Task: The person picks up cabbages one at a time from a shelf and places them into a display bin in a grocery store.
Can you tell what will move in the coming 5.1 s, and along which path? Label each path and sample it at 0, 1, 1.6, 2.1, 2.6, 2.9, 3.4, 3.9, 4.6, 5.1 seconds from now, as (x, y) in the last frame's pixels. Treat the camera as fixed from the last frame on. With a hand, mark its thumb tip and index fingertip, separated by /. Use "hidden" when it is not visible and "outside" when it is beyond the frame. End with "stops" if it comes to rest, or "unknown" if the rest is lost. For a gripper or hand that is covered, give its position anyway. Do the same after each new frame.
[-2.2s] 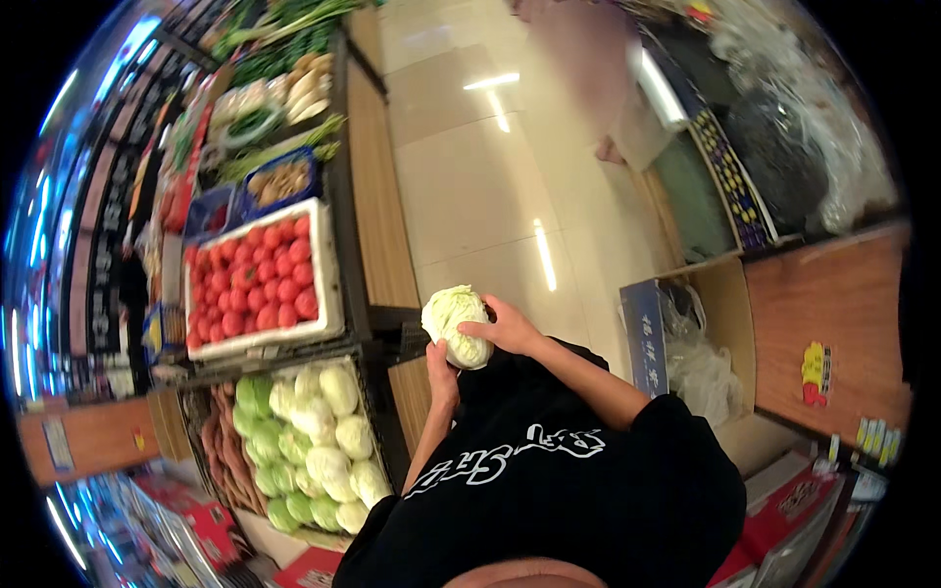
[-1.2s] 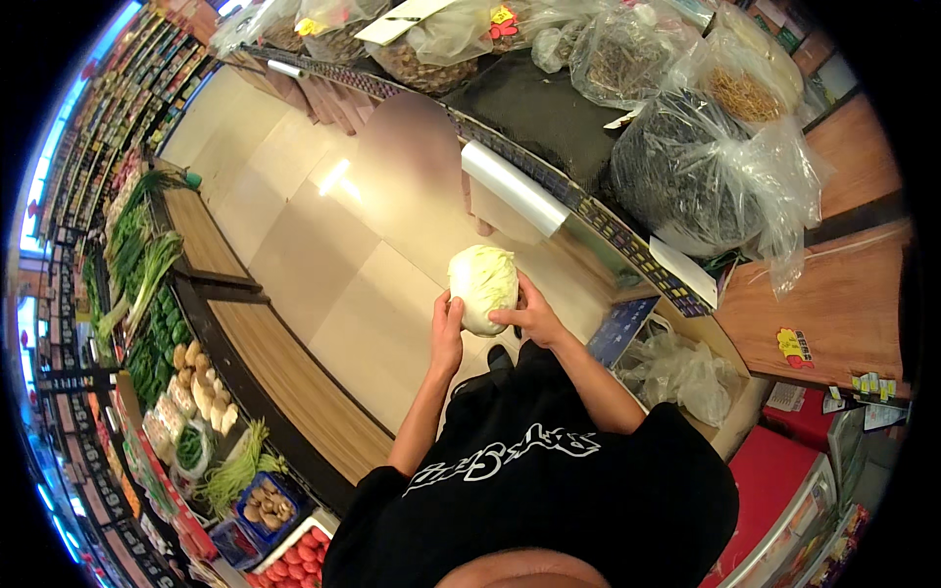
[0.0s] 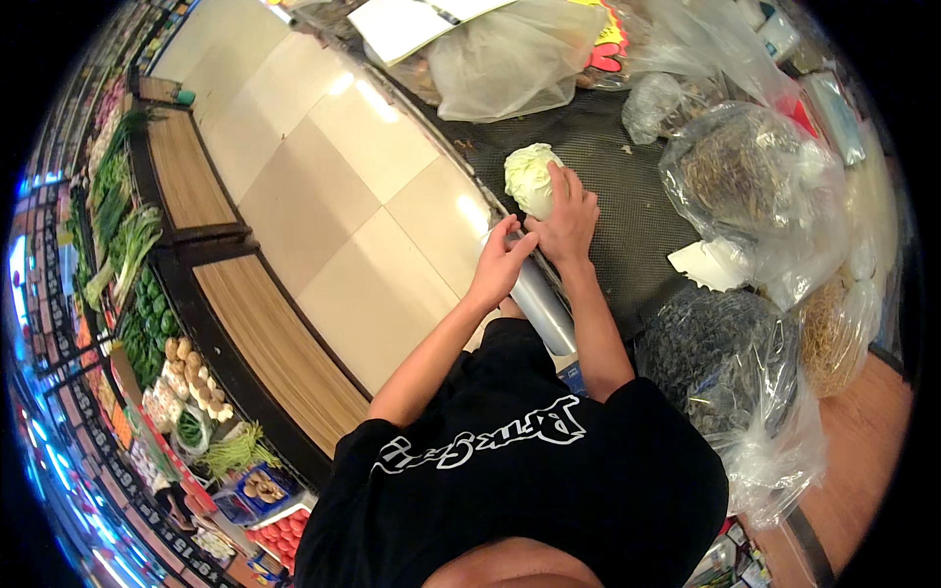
pale napa cabbage: (406, 587) (406, 587) (406, 587) (406, 587) (405, 586) (406, 582) outside outside (386, 522) (507, 418)
left hand: (529, 234)/(516, 218) (404, 508)/(403, 494) (432, 549)/(430, 541) (434, 579)/(436, 569) (419, 580)/(425, 573) (414, 575)/(419, 568) (414, 583)/(416, 578) (397, 573)/(386, 570) (395, 510)/(374, 490) (467, 442)/(449, 406)
right hand: (534, 216)/(552, 165) (398, 490)/(367, 473) (440, 552)/(426, 550) (432, 580)/(423, 571) (419, 578)/(401, 566) (418, 575)/(400, 561) (414, 587)/(395, 576) (403, 579)/(380, 570) (397, 512)/(410, 491) (493, 425)/(557, 381)

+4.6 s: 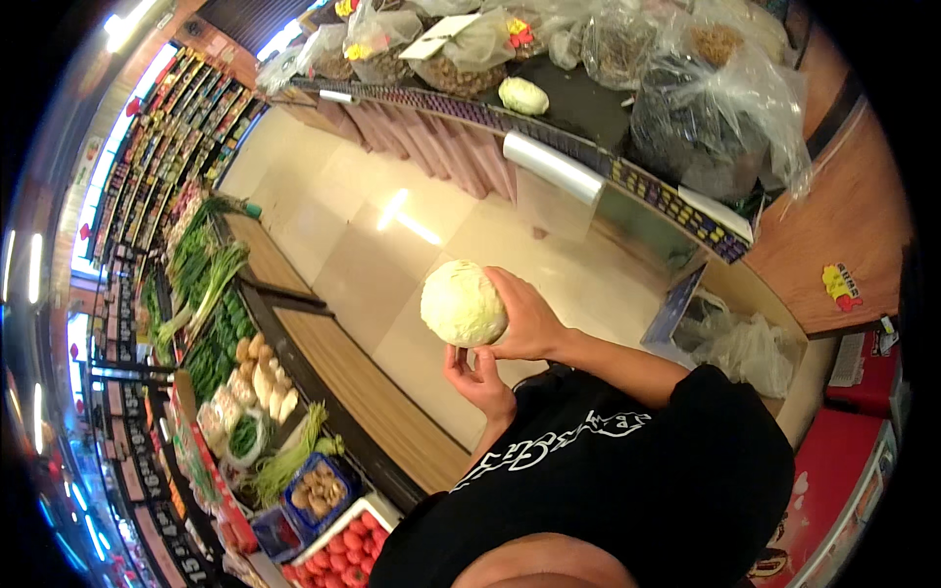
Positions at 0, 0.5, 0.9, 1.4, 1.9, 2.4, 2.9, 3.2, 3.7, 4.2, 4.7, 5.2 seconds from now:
pale napa cabbage: (463, 304) (542, 141) (562, 85) (569, 80) (557, 69) (564, 70) (559, 61) stops
left hand: (480, 351)/(453, 340) (528, 190)/(502, 164) (562, 119)/(542, 101) (576, 94)/(554, 97) (574, 81)/(566, 88) (578, 95)/(561, 99) (473, 226)/(468, 234) (457, 379)/(461, 380) (559, 523)/(559, 513) (555, 564)/(559, 558) outside outside
right hand: (482, 346)/(489, 269) (543, 174)/(575, 143) (561, 103)/(585, 93) (567, 95)/(593, 85) (562, 87)/(573, 63) (570, 86)/(580, 58) (480, 103)/(485, 88) (451, 337)/(431, 326) (549, 475)/(534, 490) (559, 553)/(545, 556) outside outside

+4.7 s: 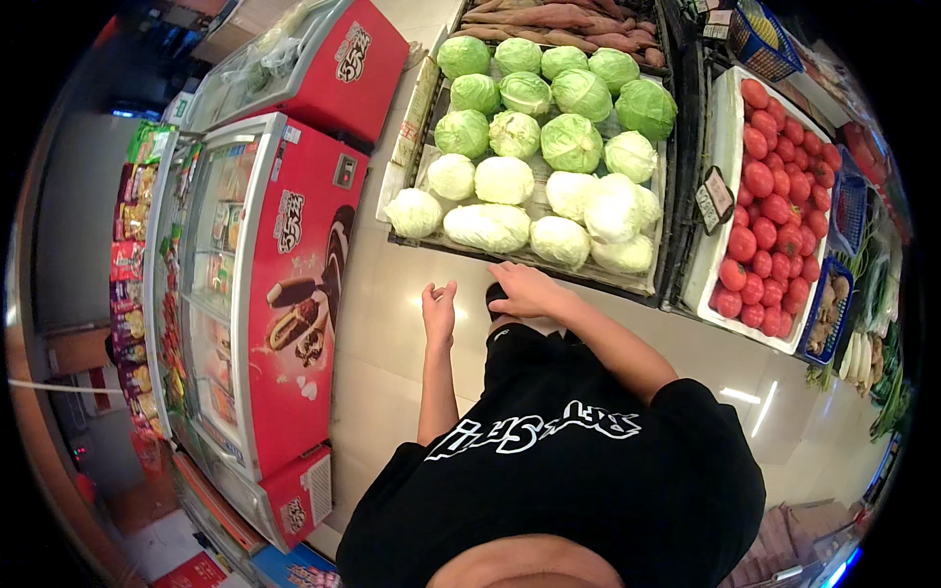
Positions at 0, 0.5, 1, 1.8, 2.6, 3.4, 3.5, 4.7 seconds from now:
pale napa cabbage with a ragged tip: (413, 213) (416, 213) (416, 205) (568, 323) (676, 545) outside outside outside
left hand: (453, 281)/(431, 284) (448, 235)/(410, 226) (440, 228)/(412, 221) (541, 314)/(562, 277) (673, 509)/(683, 499) outside outside outside
right hand: (494, 307)/(492, 268) (442, 244)/(447, 212) (434, 242)/(442, 204) (563, 340)/(617, 307) (651, 522)/(674, 516) outside outside outside

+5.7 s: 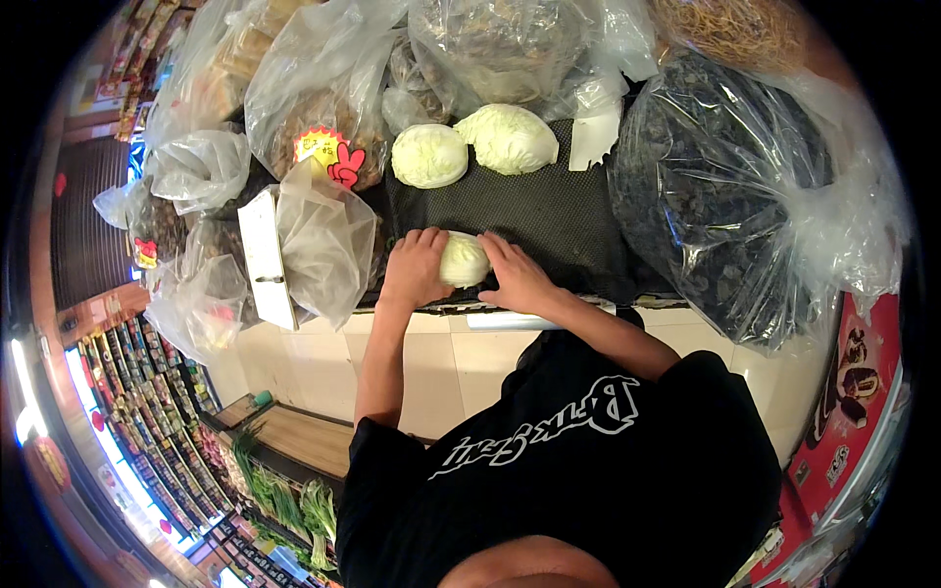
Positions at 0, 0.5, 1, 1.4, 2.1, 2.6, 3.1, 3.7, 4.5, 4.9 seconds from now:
pale napa cabbage: (459, 259) (561, 202) (565, 183) (570, 167) (559, 160) (564, 145) (555, 147) (559, 174) stops
pale napa cabbage with a ragged tip: (510, 140) (510, 140) (502, 131) (487, 127) (475, 121) (481, 125) (483, 136) stops
left hand: (448, 282)/(447, 233) (546, 220)/(553, 149) (507, 160)/(531, 114) (510, 151)/(531, 117) (503, 157)/(513, 134) (501, 150)/(520, 124) (526, 226)/(527, 190) (558, 428)/(536, 426) (683, 496)/(689, 498) (713, 501)/(720, 496)
right hand: (486, 296)/(484, 236) (547, 240)/(583, 200) (547, 222)/(579, 190) (549, 198)/(586, 175) (540, 185)/(570, 170) (536, 164)/(582, 158) (528, 180)/(590, 159) (491, 337)/(481, 299) (657, 497)/(649, 497) (691, 517)/(680, 514)

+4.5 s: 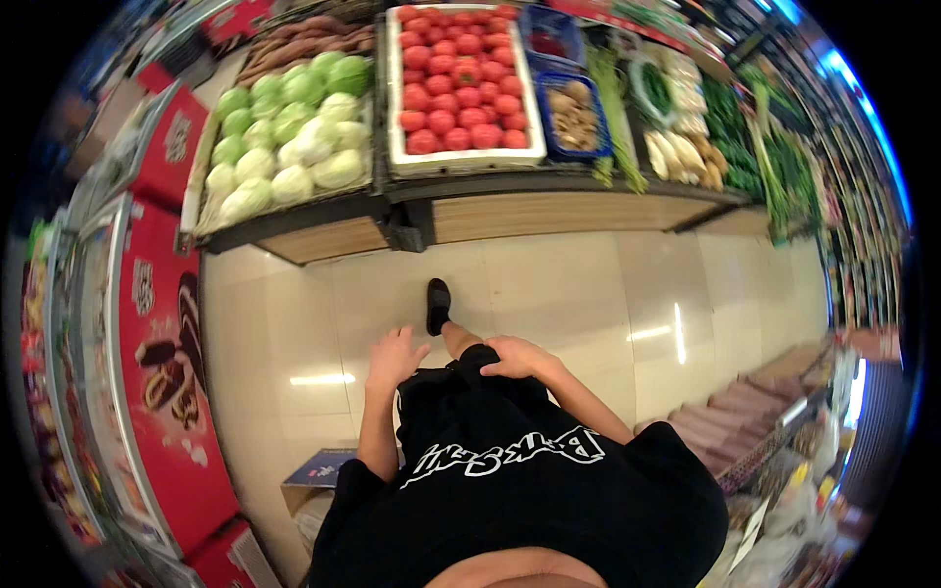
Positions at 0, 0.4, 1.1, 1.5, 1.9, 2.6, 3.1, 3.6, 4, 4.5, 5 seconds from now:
small pale napa cabbage: (222, 181) (222, 181) (222, 181) (222, 181) (229, 182) (224, 182) (351, 227) (487, 336) (597, 443) (634, 545) (666, 568)
left hand: (426, 347)/(407, 329) (361, 329)/(342, 319) (267, 262)/(254, 263) (241, 193)/(219, 195) (252, 197)/(234, 185) (238, 195)/(230, 178) (357, 222)/(366, 207) (496, 328)/(499, 322) (587, 430)/(592, 418) (641, 516)/(648, 499) (661, 557)/(664, 541)
right hand: (485, 372)/(482, 345) (385, 296)/(391, 272) (281, 236)/(290, 216) (243, 206)/(260, 185) (237, 202)/(253, 183) (239, 220)/(260, 176) (341, 261)/(392, 230) (449, 332)/(503, 349) (564, 431)/(588, 454) (622, 527)/(610, 550) (658, 552)/(640, 564)

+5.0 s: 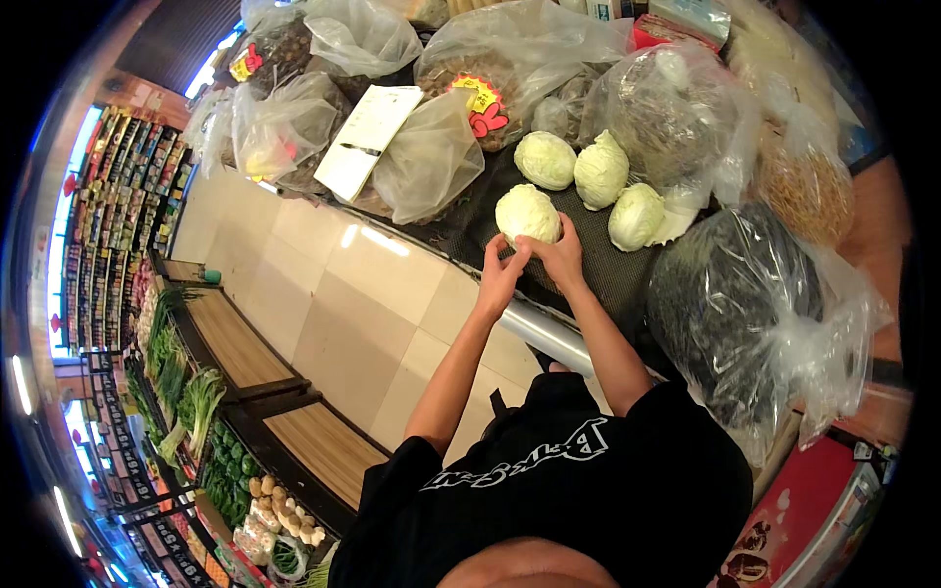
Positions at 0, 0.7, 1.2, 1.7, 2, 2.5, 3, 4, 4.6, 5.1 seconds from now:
small pale napa cabbage: (528, 218) (525, 197) (524, 217) stops
left hand: (525, 248)/(504, 236) (530, 248)/(502, 238) (457, 478)/(452, 475) (551, 581)/(555, 573) (596, 587)/(599, 577) outside outside outside outside outside
right hand: (524, 238)/(553, 213) (526, 210)/(557, 182) (418, 301)/(420, 258) (502, 568)/(482, 566) outside outside outside outside outside outside

